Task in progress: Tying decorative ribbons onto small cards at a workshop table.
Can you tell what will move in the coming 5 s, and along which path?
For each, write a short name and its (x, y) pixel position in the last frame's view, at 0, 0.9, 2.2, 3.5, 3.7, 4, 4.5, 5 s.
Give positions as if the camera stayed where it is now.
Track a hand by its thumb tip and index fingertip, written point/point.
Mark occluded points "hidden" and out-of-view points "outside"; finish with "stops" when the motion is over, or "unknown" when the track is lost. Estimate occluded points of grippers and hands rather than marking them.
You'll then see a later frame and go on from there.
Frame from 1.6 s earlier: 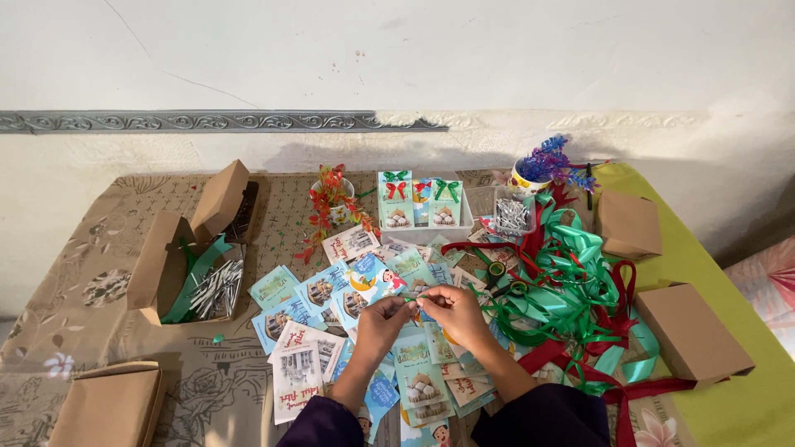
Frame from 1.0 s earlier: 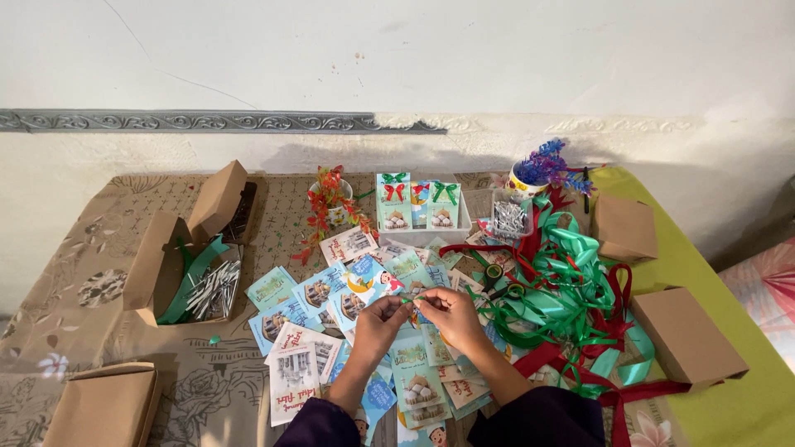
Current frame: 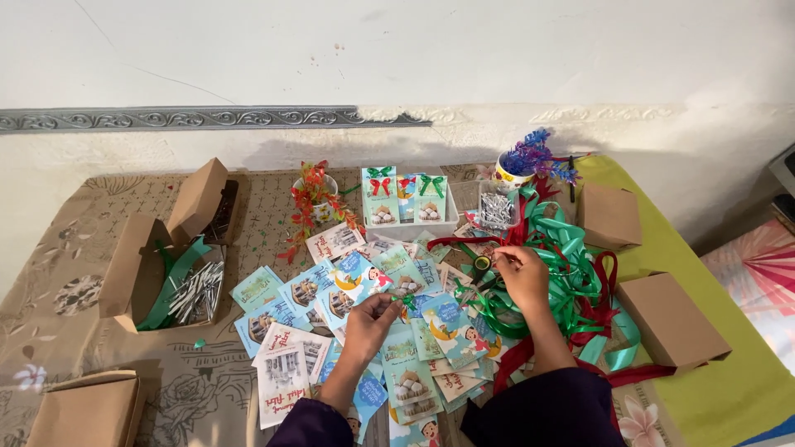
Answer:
right hand: (501, 255)/(499, 250) (456, 270)/(459, 258) (461, 274)/(454, 270) (400, 295)/(397, 292) (399, 297)/(397, 291) (404, 298)/(401, 294) (401, 300)/(398, 296) (399, 305)/(396, 297)

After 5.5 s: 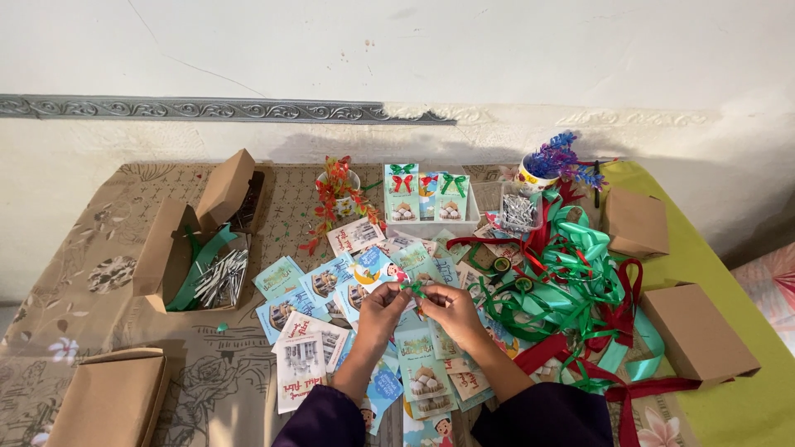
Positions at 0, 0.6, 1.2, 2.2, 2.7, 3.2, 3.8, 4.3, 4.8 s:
right hand: (418, 298)/(412, 292) (424, 300)/(421, 308) (426, 293)/(422, 276) (424, 301)/(423, 289) (422, 299)/(421, 290) (424, 295)/(423, 292) (426, 295)/(423, 288) (428, 293)/(417, 285) (429, 294)/(423, 293)

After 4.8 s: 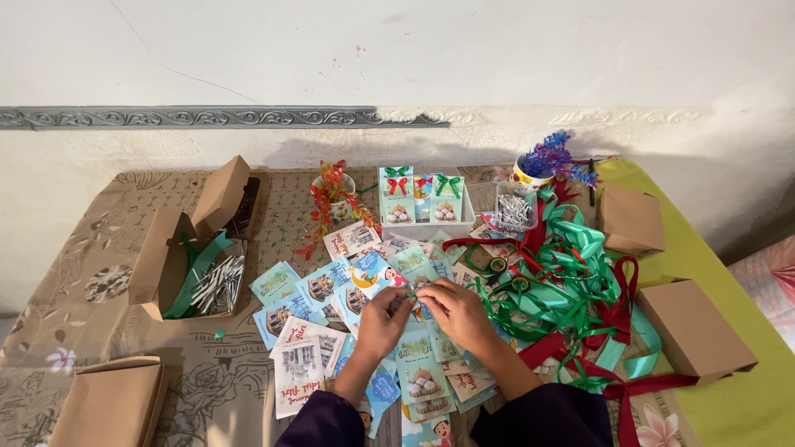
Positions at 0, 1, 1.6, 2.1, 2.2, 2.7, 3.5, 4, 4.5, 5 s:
small green ribbon bow: (411, 294) (411, 294) (412, 293) (413, 294) (414, 294) (421, 301) (420, 298) (429, 307) stops
left hand: (411, 300)/(413, 300) (412, 298)/(416, 296) (412, 297)/(413, 298) (415, 296)/(417, 295) (416, 296)/(418, 294) (420, 304)/(426, 298) (418, 303)/(422, 301) (427, 310)/(430, 305) (431, 311)/(433, 306) (432, 315)/(434, 311)

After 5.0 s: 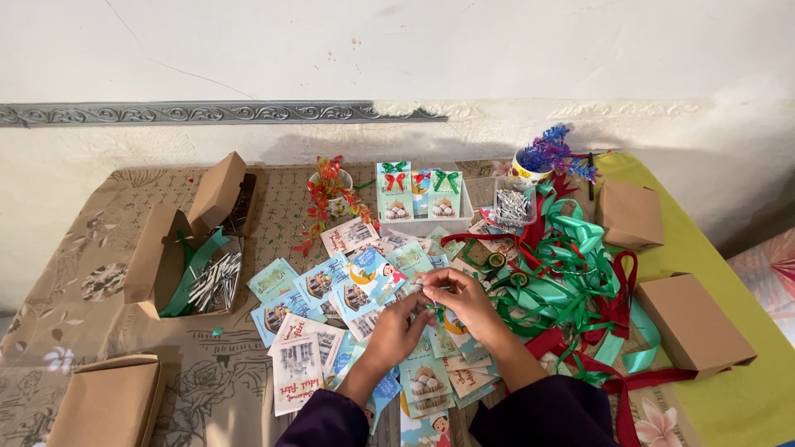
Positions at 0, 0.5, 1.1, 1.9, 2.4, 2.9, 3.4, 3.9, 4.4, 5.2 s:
small green ribbon bow: (427, 304) (415, 293) (416, 294) (415, 303) (416, 297) (415, 287) stops
left hand: (431, 312)/(433, 308) (413, 294)/(415, 290) (405, 283)/(412, 286) (403, 284)/(411, 299) (398, 284)/(410, 298) (413, 292)/(414, 297) (425, 297)/(423, 297) (414, 296)/(415, 301) stops

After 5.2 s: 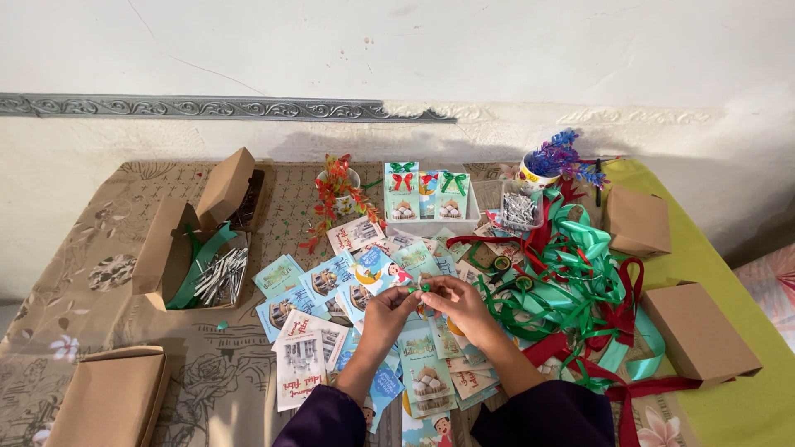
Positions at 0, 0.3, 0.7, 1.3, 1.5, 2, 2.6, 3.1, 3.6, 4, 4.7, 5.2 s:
small green ribbon bow: (421, 288) (420, 288) (428, 285) (429, 282) (429, 282) (425, 287) (422, 289) (418, 298) (414, 297) (409, 304) (419, 299) (421, 294)
blue card with crescent moon and cartoon child: (379, 268) (379, 268) (379, 268) (379, 268) (383, 271) (404, 284) (417, 292) (409, 295) stops
left hand: (423, 297)/(423, 298) (420, 297)/(422, 295) (405, 291)/(408, 281) (390, 290)/(351, 266) (382, 289)/(359, 265) (402, 290)/(385, 266) (407, 289)/(397, 292) (394, 285)/(381, 272) (395, 291)/(376, 262) (398, 293)/(385, 262) stops
right hand: (424, 296)/(423, 287) (428, 294)/(429, 285) (435, 287)/(435, 281) (437, 284)/(436, 281) (437, 284)/(436, 281) (430, 289)/(429, 281) (430, 291)/(429, 285) (422, 301)/(420, 293) (425, 295)/(422, 293) (418, 305)/(413, 297) (423, 295)/(421, 293) (427, 292)/(424, 288)

